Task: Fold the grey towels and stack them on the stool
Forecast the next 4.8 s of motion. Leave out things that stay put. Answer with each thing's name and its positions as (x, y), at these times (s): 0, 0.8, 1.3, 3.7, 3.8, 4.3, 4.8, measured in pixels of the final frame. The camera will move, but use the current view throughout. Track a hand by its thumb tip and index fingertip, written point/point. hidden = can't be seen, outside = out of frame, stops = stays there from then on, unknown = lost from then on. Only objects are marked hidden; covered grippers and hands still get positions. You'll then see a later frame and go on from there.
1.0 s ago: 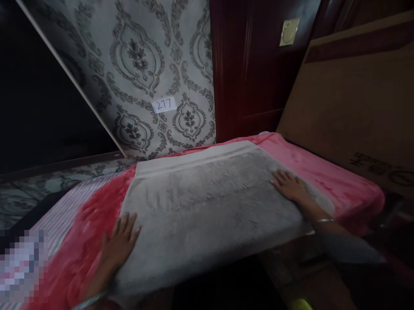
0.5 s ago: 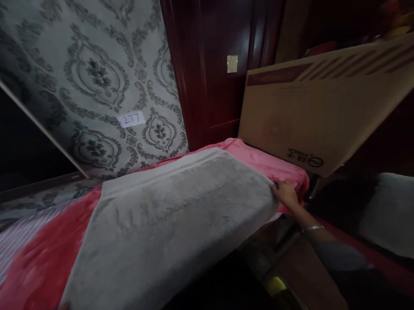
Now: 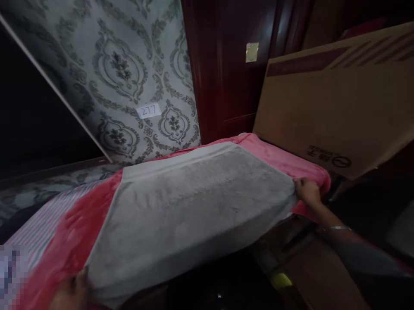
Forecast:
grey towel: (191, 211) (196, 196) stops
left hand: (79, 272)/(82, 275) (185, 205)/(182, 193) (114, 223)/(111, 214) (114, 211)/(111, 207) (126, 210)/(117, 204) (123, 240)/(120, 228) (109, 245)/(106, 235)
right hand: (294, 177)/(294, 182) (209, 192)/(205, 182) (258, 174)/(258, 167) unknown

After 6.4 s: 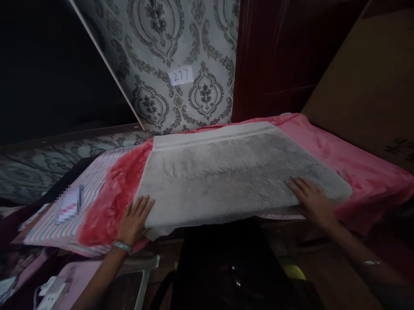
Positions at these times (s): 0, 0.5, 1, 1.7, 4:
grey towel: (225, 172) (225, 172) (225, 172) (225, 172) (231, 178)
left hand: (146, 225)/(154, 202) (183, 203)/(184, 185) (194, 194)/(192, 181) (198, 170)/(197, 159) (137, 184)/(138, 180)
right hand: (298, 200)/(285, 181) (264, 186)/(258, 174) (245, 187)/(242, 175) (229, 163)/(227, 154) (317, 153)/(310, 153)

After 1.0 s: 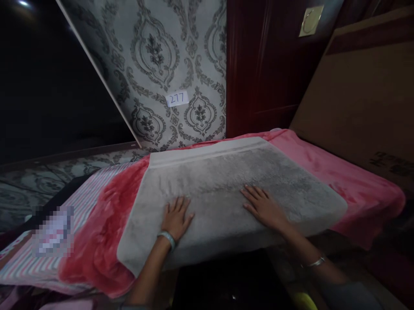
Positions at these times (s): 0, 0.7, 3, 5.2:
grey towel: (219, 195) (219, 195) (228, 197) hidden
left hand: (191, 214)/(190, 199) (195, 187)/(194, 176) (132, 205)/(134, 200) unknown
right hand: (243, 204)/(240, 191) (226, 179)/(224, 170) (310, 168)/(303, 168) unknown

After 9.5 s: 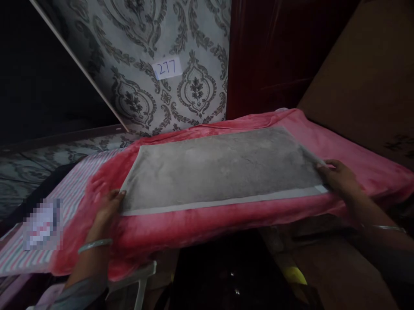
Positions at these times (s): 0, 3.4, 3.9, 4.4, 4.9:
grey towel: (219, 168) (212, 177) (209, 174) (219, 176) (219, 176)
right hand: (316, 166)/(319, 168) (326, 168)/(323, 174) (328, 168)/(327, 173) (270, 161)/(270, 150) (249, 184)/(242, 173)

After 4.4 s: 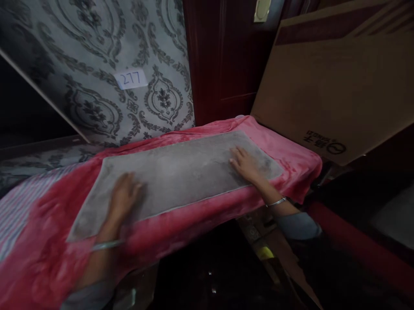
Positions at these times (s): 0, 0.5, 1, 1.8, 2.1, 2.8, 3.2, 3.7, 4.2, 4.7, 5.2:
right hand: (231, 160)/(231, 151) (217, 182)/(212, 173) (216, 187)/(208, 185) (255, 180)/(245, 179) (266, 172)/(255, 168) (263, 181)/(256, 179) (200, 191)/(189, 188) (175, 204)/(164, 207) (158, 205)/(149, 198) (154, 235)/(143, 223) (199, 177)/(197, 167)

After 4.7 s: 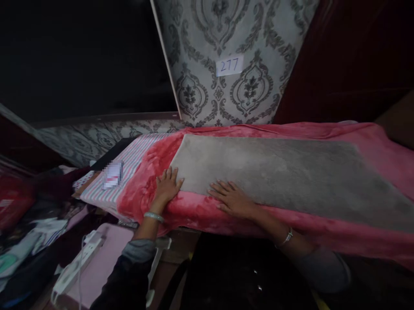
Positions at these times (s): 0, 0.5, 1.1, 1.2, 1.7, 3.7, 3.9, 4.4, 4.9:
left hand: (182, 179)/(176, 169) (220, 172)/(217, 159) (218, 169)/(217, 158) (214, 167)/(209, 156) (198, 159)/(193, 152) (205, 141)/(201, 136) unknown
right hand: (216, 207)/(208, 193) (270, 175)/(269, 164) (336, 178)/(343, 168) (369, 187)/(380, 180) (347, 175)/(351, 166) (347, 148)/(346, 144) (333, 144)/(331, 143) (278, 164)/(278, 154) (373, 188)/(375, 182)

